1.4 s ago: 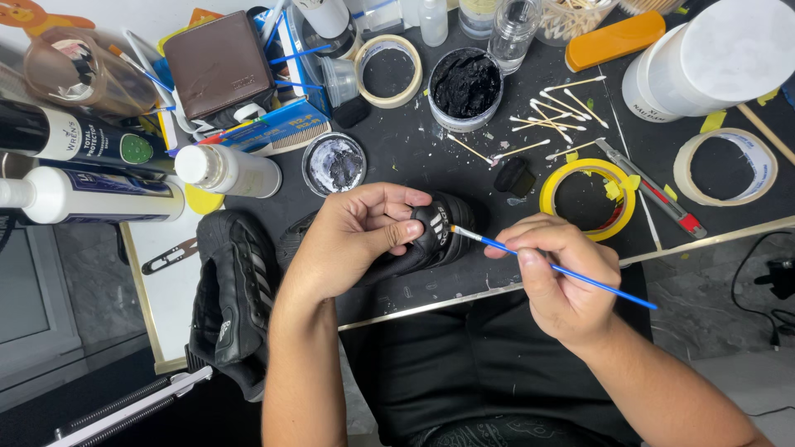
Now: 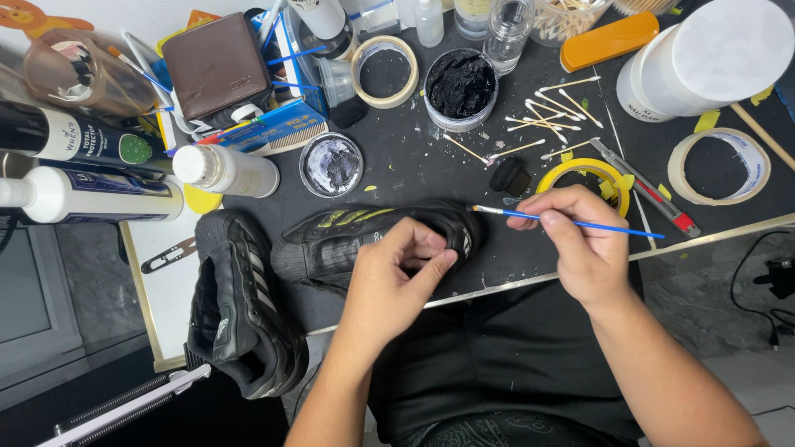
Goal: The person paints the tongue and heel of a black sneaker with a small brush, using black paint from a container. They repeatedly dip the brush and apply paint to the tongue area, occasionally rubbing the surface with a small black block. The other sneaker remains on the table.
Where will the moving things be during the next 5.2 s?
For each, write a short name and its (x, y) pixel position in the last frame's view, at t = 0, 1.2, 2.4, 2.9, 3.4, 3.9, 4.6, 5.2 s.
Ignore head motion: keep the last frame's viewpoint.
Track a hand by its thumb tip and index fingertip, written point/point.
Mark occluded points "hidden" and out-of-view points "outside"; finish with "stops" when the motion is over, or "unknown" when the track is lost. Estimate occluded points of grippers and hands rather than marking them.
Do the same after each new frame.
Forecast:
black sneaker with yellow stripes: (366, 241) (377, 266) (382, 239) (378, 243) (374, 242) (379, 236) stops
blue paintbrush: (569, 222) (564, 271) (551, 119) (556, 128) (562, 137) (568, 147) stops
small black applicator block: (509, 176) (509, 176) (511, 176) (494, 130) (457, 82) (493, 239) (484, 236) (484, 235)
left hand: (450, 255)/(437, 248) (461, 284)/(457, 286) (455, 274)/(441, 274) (449, 290)/(431, 264) (446, 297)/(430, 267) (451, 285)/(436, 256) stops
right hand: (547, 211)/(531, 209) (530, 280)/(523, 270) (519, 205)/(531, 179) (496, 142)/(503, 126) (470, 89)/(462, 70) (508, 243)/(494, 236) (502, 248)/(479, 245) (506, 248)/(480, 242)

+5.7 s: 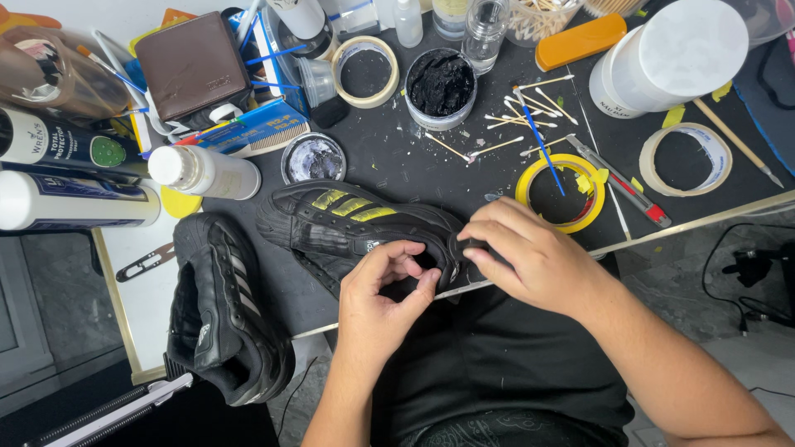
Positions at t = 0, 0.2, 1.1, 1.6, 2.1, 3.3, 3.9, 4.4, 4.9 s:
black sneaker with yellow stripes: (361, 232) (361, 229) (363, 230) (366, 230) (366, 228) (368, 227) (369, 225) (359, 214) (355, 214)
small black applicator block: (472, 247) (469, 267) (469, 231) (481, 237) (474, 230) (479, 255) (475, 261) (476, 253) (455, 269)
left hand: (436, 276)/(420, 248) (435, 276)/(419, 247) (435, 274)/(419, 246) (437, 273)/(422, 244) (438, 271)/(422, 242) (436, 265)/(420, 236) (446, 244)/(431, 249) (459, 215)/(437, 224) (459, 212)/(440, 221)
right hand: (469, 260)/(466, 238) (466, 274)/(461, 254) (476, 238)/(463, 227) (499, 254)/(474, 249) (499, 246)/(472, 242) (491, 268)/(475, 256) (478, 270)/(478, 254) (471, 259)/(481, 242) (452, 273)/(463, 260)

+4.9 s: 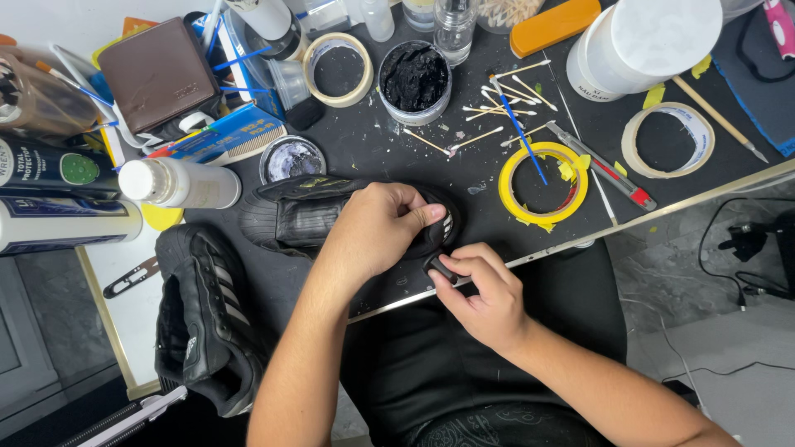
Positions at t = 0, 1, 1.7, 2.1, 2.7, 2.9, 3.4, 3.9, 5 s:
black sneaker with yellow stripes: (335, 216) (334, 218) (336, 217) (336, 218) (306, 251) (308, 249) (325, 241) (339, 236) (345, 232)
small black applicator block: (441, 267) (448, 254) (470, 206) (455, 205) (507, 202) (503, 206) (431, 243) (393, 240) (385, 250)
left hand: (442, 209)/(424, 218) (433, 209)/(422, 224) (433, 214)/(422, 229) (433, 214)/(424, 231) (280, 253)/(281, 264) (290, 246)/(294, 259) (315, 242)/(314, 258) (336, 237)/(332, 253) (340, 224)/(338, 243)
right hand: (438, 271)/(448, 258) (439, 255)/(451, 248) (483, 213)/(473, 202) (470, 209)/(457, 201) (513, 204)/(512, 195) (507, 208)/(507, 194) (441, 256)/(440, 229) (393, 251)/(392, 225) (390, 262)/(385, 240)

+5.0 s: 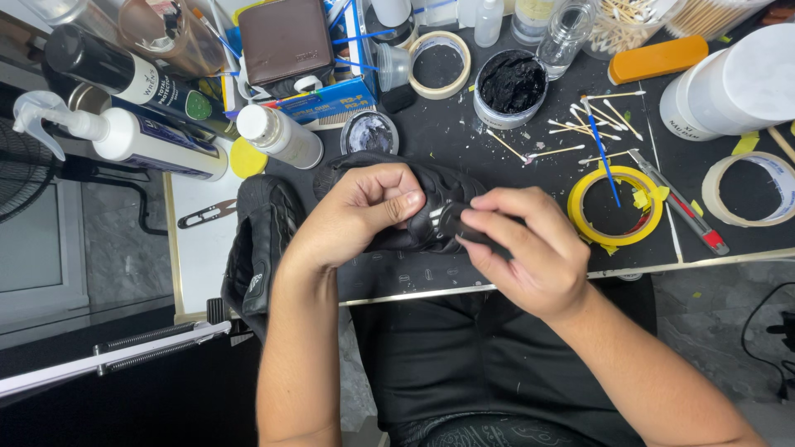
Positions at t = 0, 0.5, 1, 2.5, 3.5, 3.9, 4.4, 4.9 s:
black sneaker with yellow stripes: (425, 205) (431, 204) (411, 215) (390, 194) (398, 193) (398, 194) (413, 212) (388, 240)
small black applicator block: (465, 226) (475, 196) (521, 208) (506, 216) (502, 202) (489, 255) (538, 220) (537, 229)
left hand: (423, 196)/(415, 213) (430, 209)/(418, 224) (400, 223)/(390, 238) (478, 216)/(465, 227) (478, 219)/(464, 230) (477, 220)/(464, 232) (402, 199)/(394, 222) (371, 230)/(373, 239)
right hand: (463, 239)/(470, 215) (478, 205)/(487, 184) (526, 218)/(530, 198) (500, 237)/(502, 221) (504, 215)/(504, 202) (484, 274)/(483, 263) (540, 223)/(540, 204) (542, 241)/(549, 218)

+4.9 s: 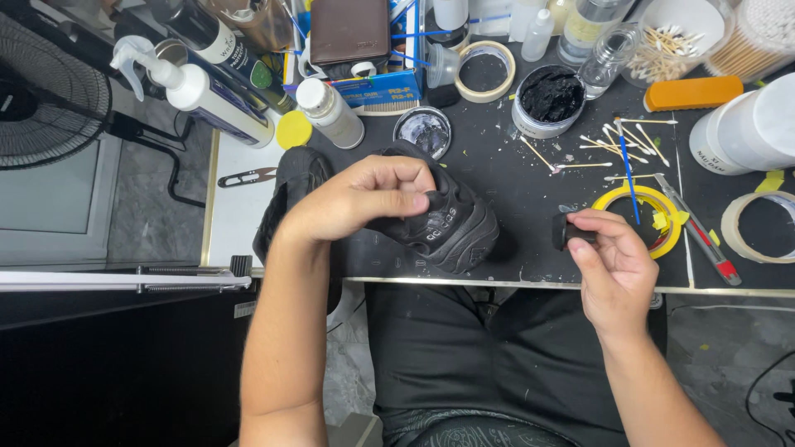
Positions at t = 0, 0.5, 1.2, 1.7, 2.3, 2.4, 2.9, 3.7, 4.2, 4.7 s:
black sneaker with yellow stripes: (437, 215) (428, 218) (453, 214) (452, 202) (451, 193) (448, 194) (444, 197) stops
small black applicator block: (570, 232) (559, 231) (565, 229) (553, 229) (547, 214) (544, 236) (537, 250) (534, 252) (531, 263) (539, 250)
left hand: (425, 202)/(422, 213) (428, 298)/(422, 213) (528, 270)/(516, 237) (539, 222)/(512, 239) (524, 217)/(511, 232) (520, 219)/(511, 233) (520, 218)/(508, 236) (517, 220)/(510, 231) (519, 213)/(509, 230) (520, 210)/(514, 223)
right hand: (575, 244)/(583, 223) (560, 244)/(569, 222) (564, 246)/(577, 212) (549, 236)/(554, 210) (542, 218)/(541, 227) (542, 235)/(542, 241) (531, 245)/(538, 243) (525, 252)/(538, 246) (523, 256)/(539, 252) (531, 244)/(540, 244)

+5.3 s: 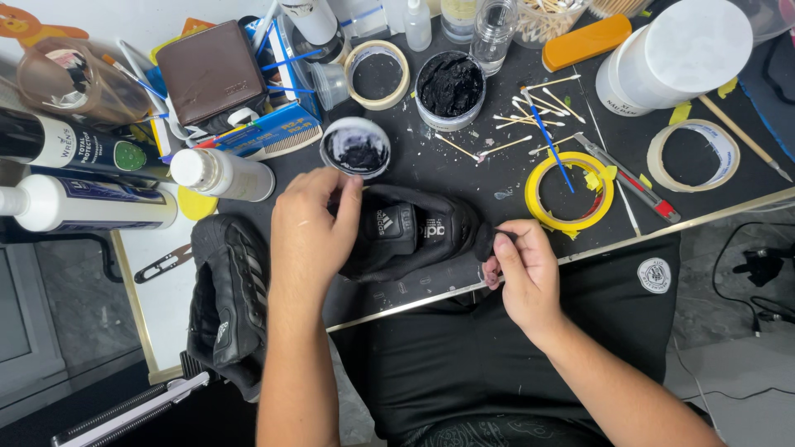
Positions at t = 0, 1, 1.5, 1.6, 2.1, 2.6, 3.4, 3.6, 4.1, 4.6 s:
black sneaker with yellow stripes: (385, 230) (367, 230) (363, 230) (367, 231) (360, 233) (340, 280) (313, 323) (320, 319) (337, 300) (352, 275)
small black applicator block: (489, 242) (481, 227) (471, 221) (473, 248) (506, 232) (495, 253) (396, 266) (398, 274) (412, 272) (436, 234)
left hand: (356, 178)/(346, 188) (446, 224)/(440, 227) (445, 224)/(439, 230) (446, 224)/(440, 232) (445, 243)/(428, 240) (281, 273)/(319, 278) (197, 399)/(320, 317) (214, 393)/(326, 311) (277, 382)/(358, 303) (336, 342)/(379, 283)
right hand: (500, 241)/(496, 234) (478, 235)/(483, 219) (466, 228)/(474, 216) (465, 247)/(475, 234) (519, 213)/(504, 216) (504, 254)/(499, 240) (409, 292)/(397, 278) (407, 298)/(393, 282) (418, 291)/(410, 266) (435, 255)/(438, 209)

